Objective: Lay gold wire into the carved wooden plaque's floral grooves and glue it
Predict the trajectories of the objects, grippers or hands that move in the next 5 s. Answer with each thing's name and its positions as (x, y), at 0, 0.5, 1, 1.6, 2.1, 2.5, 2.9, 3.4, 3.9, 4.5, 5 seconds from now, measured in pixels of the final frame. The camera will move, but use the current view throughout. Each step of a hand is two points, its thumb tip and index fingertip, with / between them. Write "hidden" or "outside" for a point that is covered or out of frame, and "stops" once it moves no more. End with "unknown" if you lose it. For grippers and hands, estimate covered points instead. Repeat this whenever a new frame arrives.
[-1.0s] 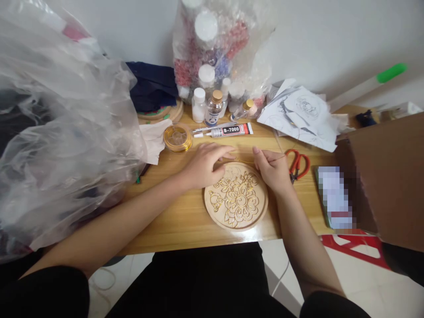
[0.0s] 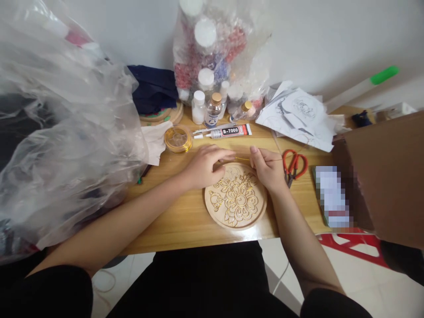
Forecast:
length of thin gold wire: (246, 159) (243, 159) (244, 158) (244, 158) (242, 158) (244, 160) (245, 159) (256, 154) (270, 156) (270, 171) (245, 169)
round carved wooden plaque: (235, 196) (235, 196) (235, 196) (235, 196) (235, 196) (235, 196) (235, 196) (235, 196) (237, 197) (231, 201) (223, 202)
left hand: (223, 166)/(236, 155) (219, 162)/(232, 153) (226, 169)/(238, 151) (223, 165)/(236, 153) (224, 165)/(236, 154) (223, 164)/(236, 155) (223, 164)/(236, 155) (226, 163)/(230, 165) (227, 166)/(234, 167) stops
right hand: (252, 147)/(255, 168) (247, 148)/(252, 168) (248, 149)/(254, 168) (249, 148)/(255, 168) (245, 151)/(253, 170) (248, 150)/(255, 169) (249, 148)/(255, 168) (254, 152)/(252, 157) (270, 150)/(266, 131) (267, 151)/(264, 144) (248, 170)/(242, 168)

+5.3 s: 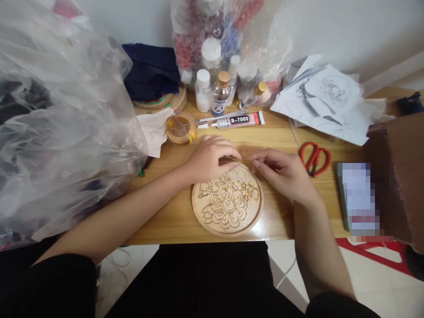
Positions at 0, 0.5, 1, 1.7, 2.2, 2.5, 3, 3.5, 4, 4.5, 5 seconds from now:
length of thin gold wire: (249, 160) (248, 160) (247, 160) (245, 160) (244, 161) (244, 161) (243, 162) (243, 162) (257, 159) (278, 154) (267, 159)
left hand: (239, 162)/(239, 162) (239, 160)/(238, 163) (236, 158)/(239, 162) (238, 159)/(235, 161) (237, 158)/(235, 161) (237, 158)/(237, 158) (238, 160)/(239, 161) (237, 159)/(238, 161) (237, 160)/(238, 159) (236, 163)/(238, 164) (225, 167)/(229, 165)
right hand: (254, 164)/(248, 161) (252, 165)/(246, 164) (251, 163)/(246, 163) (249, 165)/(250, 165) (248, 165)/(248, 166) (248, 165)/(248, 166) (246, 166)/(246, 165) (246, 167)/(247, 168) (257, 160)/(258, 161) (274, 153)/(271, 154) (268, 166)/(265, 168)

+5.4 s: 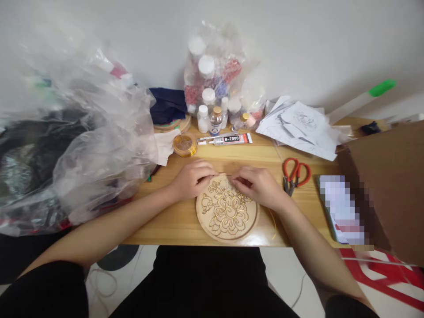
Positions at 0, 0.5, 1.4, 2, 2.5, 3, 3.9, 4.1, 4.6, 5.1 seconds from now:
length of thin gold wire: (230, 178) (225, 176) (224, 175) (223, 175) stops
left hand: (212, 174)/(219, 176) (212, 181)/(218, 180) (213, 181)/(220, 179) (214, 180)/(219, 179) (214, 181)/(219, 181) (214, 181)/(217, 184) (217, 184)/(217, 182) (217, 184)/(216, 185) (216, 181)/(218, 183) (214, 180)/(215, 180)
right hand: (233, 181)/(231, 182) (231, 179)/(230, 182) (233, 181)/(226, 178) (233, 181)/(225, 177) (231, 180)/(224, 177) (224, 182)/(220, 179) (221, 183)/(220, 182) (222, 184)/(219, 183) (222, 183)/(221, 183) (225, 180)/(224, 181)

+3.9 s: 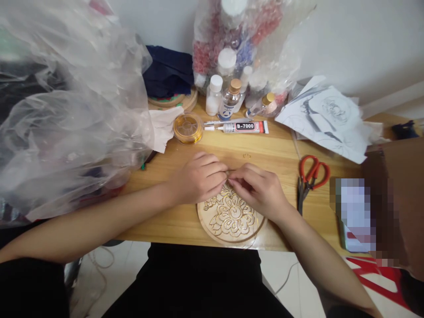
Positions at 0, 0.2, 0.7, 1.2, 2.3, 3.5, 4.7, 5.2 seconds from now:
length of thin gold wire: (229, 175) (229, 175) (228, 175) (230, 172) (234, 173) (237, 179) (234, 182) (234, 182)
round carved wooden plaque: (231, 208) (231, 208) (231, 208) (231, 208) (231, 208) (222, 216) stops
left hand: (226, 181)/(225, 179) (226, 181)/(224, 182) (225, 178)/(227, 180) (223, 177)/(224, 177) (220, 173)/(225, 173) (226, 179)/(232, 183) (219, 194)/(225, 196) (219, 193)/(224, 194)
right hand: (231, 181)/(229, 179) (231, 182)/(228, 180) (232, 181)/(230, 180) (236, 178)/(233, 178) (240, 177)/(237, 178) (244, 184)/(236, 184) stops

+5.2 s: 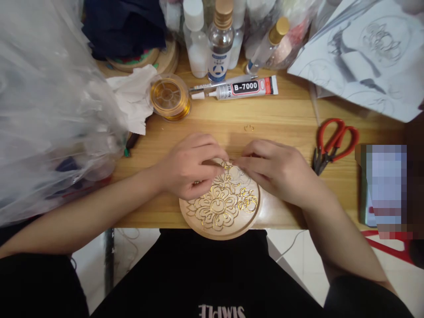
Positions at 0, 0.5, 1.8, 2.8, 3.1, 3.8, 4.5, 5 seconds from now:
length of thin gold wire: (233, 162) (233, 162) (230, 164) (228, 161) (229, 161) (228, 162) (229, 162) (240, 169)
left hand: (215, 176)/(221, 177) (215, 180)/(222, 180) (216, 177)/(225, 175) (217, 168)/(222, 167) (217, 166)/(221, 166) (217, 171)/(219, 169) (218, 173)/(220, 170) (219, 171)/(225, 168)
right hand: (242, 164)/(234, 166) (243, 164)/(235, 167) (240, 164)/(233, 166) (236, 163)/(234, 165) (234, 164)/(234, 165) (237, 167)/(234, 169) (238, 167)/(234, 170) (247, 170)/(241, 171)

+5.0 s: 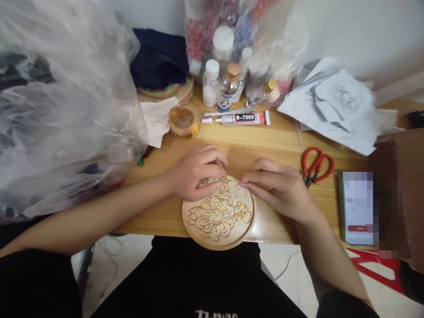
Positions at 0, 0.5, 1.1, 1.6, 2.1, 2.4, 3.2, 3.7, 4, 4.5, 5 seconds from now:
length of thin gold wire: (239, 183) (304, 174) (358, 171) (344, 168) (313, 150) (307, 149) (316, 154) (307, 150) (302, 162) (295, 164) (283, 163)
red-handled scissors: (314, 170) (314, 170) (314, 170) (314, 170) (314, 170) (314, 170) (314, 170) (314, 170) (314, 170) (327, 172) (385, 149)
left hand: (221, 183)/(226, 181) (241, 163)/(243, 169) (355, 174)/(362, 174) (340, 170)/(335, 174) (311, 151)/(301, 154) (310, 148)/(299, 151) (304, 152)/(315, 153) (301, 151)/(298, 154) (283, 152)/(277, 153) (267, 140)/(262, 144) (259, 144)/(258, 147)
right hand: (245, 184)/(240, 185) (309, 173)/(309, 175) (352, 170)/(350, 174) (344, 170)/(342, 174) (316, 154)/(305, 154) (315, 152)/(299, 153) (322, 156)/(308, 158) (317, 145)/(297, 152) (343, 154)/(348, 168) (343, 163)/(340, 173) outside/(411, 138)

